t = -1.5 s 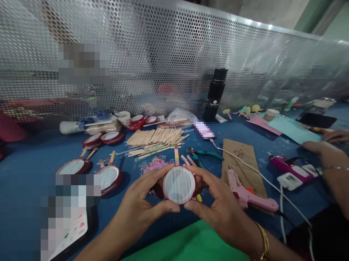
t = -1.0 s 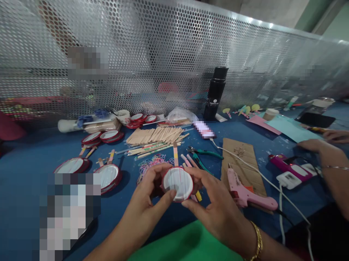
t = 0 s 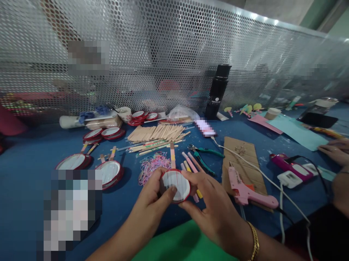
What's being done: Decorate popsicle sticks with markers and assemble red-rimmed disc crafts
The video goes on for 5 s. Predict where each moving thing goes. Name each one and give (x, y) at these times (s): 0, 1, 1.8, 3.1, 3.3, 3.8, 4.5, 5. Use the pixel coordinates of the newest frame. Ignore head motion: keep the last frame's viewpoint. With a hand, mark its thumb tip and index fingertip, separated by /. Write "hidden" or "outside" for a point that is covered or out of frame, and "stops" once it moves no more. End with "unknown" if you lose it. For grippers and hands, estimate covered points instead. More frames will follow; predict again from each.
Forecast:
red-rimmed disc with popsicle stick handle: (175, 186) (166, 210) (172, 195) (48, 177) (28, 168) (68, 168) (74, 163) (76, 166)
left hand: (181, 183)/(178, 180) (146, 162)/(152, 167) (156, 165)/(156, 159) (55, 193)/(56, 159) (33, 178)/(35, 155) (66, 176)/(72, 157) (78, 175)/(88, 150) (72, 169)/(78, 145)
right hand: (184, 201)/(181, 177) (185, 220)/(175, 192) (185, 210)/(180, 181) (191, 200)/(192, 169) (191, 197)/(191, 168) (192, 190)/(194, 166) (192, 188)/(193, 167) (191, 190)/(190, 169)

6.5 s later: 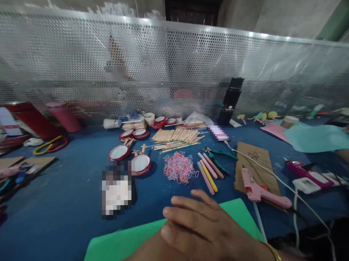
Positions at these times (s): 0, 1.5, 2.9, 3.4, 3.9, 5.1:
left hand: (205, 224)/(217, 210) (198, 171)/(196, 159) unknown
right hand: (188, 251)/(164, 240) (215, 201)/(209, 196) (205, 259)/(184, 221) unknown

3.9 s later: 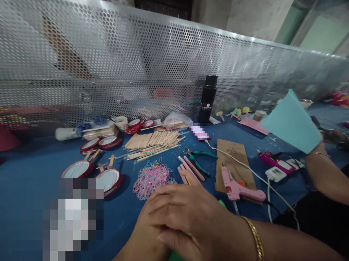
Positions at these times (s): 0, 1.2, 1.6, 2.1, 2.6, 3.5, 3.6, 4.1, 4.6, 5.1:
red-rimmed white disc: (108, 141) (108, 141) (108, 141) (107, 144) (164, 163) (159, 180) (159, 181) (162, 182) (171, 185) (146, 170)
right hand: (155, 241)/(144, 228) (150, 163)/(149, 165) (118, 143)/(118, 142) (113, 140)/(118, 144) (172, 169)/(172, 169) (185, 154)/(175, 154) (184, 156)/(174, 155) (178, 192)/(170, 164) (177, 197)/(172, 172) (183, 186)/(175, 169)

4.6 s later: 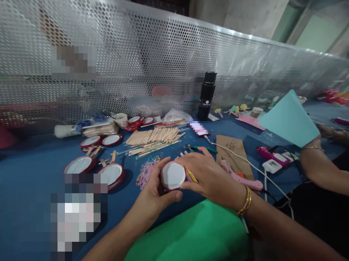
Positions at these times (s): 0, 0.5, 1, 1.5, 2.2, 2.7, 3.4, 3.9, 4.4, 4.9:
red-rimmed white disc: (173, 176) (148, 163) (130, 159) (142, 165) (160, 193) (158, 185) (156, 175) (162, 177) (164, 180) (163, 181)
small thin rubber band: hidden hidden hidden hidden (168, 170) (174, 167) (166, 170) (167, 177) (169, 180) (168, 182)
left hand: (185, 192)/(170, 161) (162, 167)/(144, 152) (146, 160)/(122, 148) (146, 159)/(138, 153) (168, 171)/(169, 172) unknown
right hand: (179, 187)/(174, 164) (184, 177)/(177, 161) (172, 172)/(173, 177) (171, 185)/(173, 188) (169, 169)/(170, 172) (177, 169)/(179, 175) (165, 198)/(161, 151) (164, 201)/(161, 164) (167, 202)/(161, 167) (165, 202)/(161, 169)

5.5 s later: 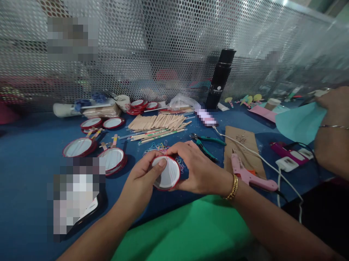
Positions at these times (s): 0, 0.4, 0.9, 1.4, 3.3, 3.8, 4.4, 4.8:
red-rimmed white disc: (166, 173) (165, 177) (160, 170) (148, 160) hidden (160, 154) (151, 150) (149, 149)
small thin rubber band: (169, 173) (169, 177) (162, 171) (149, 161) hidden hidden hidden hidden
left hand: (169, 160)/(169, 160) (166, 160)/(163, 166) (163, 153)/(161, 154) (151, 143)/(146, 148) unknown
right hand: (167, 190)/(164, 158) (167, 178)/(166, 161) (162, 189)/(168, 166) (160, 179)/(160, 177) (175, 156)/(175, 159) (173, 157)/(173, 158) (177, 162)/(177, 165) (179, 161)/(180, 163)

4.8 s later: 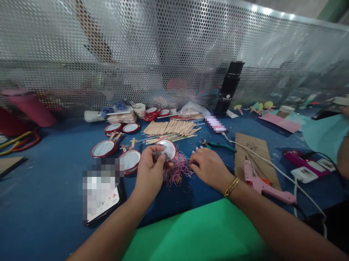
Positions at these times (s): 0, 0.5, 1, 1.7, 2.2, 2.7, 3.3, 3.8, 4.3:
red-rimmed white disc: (165, 151) (172, 154) (172, 153) (169, 146) (178, 165) (183, 169) (182, 171) (172, 163) (160, 156)
small pink rubber band: hidden (185, 162) (181, 166) (198, 151) (185, 167) (186, 170) (186, 171) (175, 163) (163, 155)
left hand: (169, 154)/(164, 150) (178, 162)/(176, 157) (179, 163)/(177, 152) (178, 158)/(172, 146) (181, 160)/(172, 150) (186, 162)/(181, 159) (184, 159)/(184, 162) (169, 151)/(170, 154) (160, 145)/(160, 147)
right hand: (190, 164)/(191, 166) (187, 162)/(189, 165) (185, 166)/(187, 171) (190, 168)/(186, 141) (179, 198)/(182, 150) (179, 200)/(180, 154) (178, 200)/(180, 155) (174, 177)/(176, 174) (178, 175)/(171, 167)

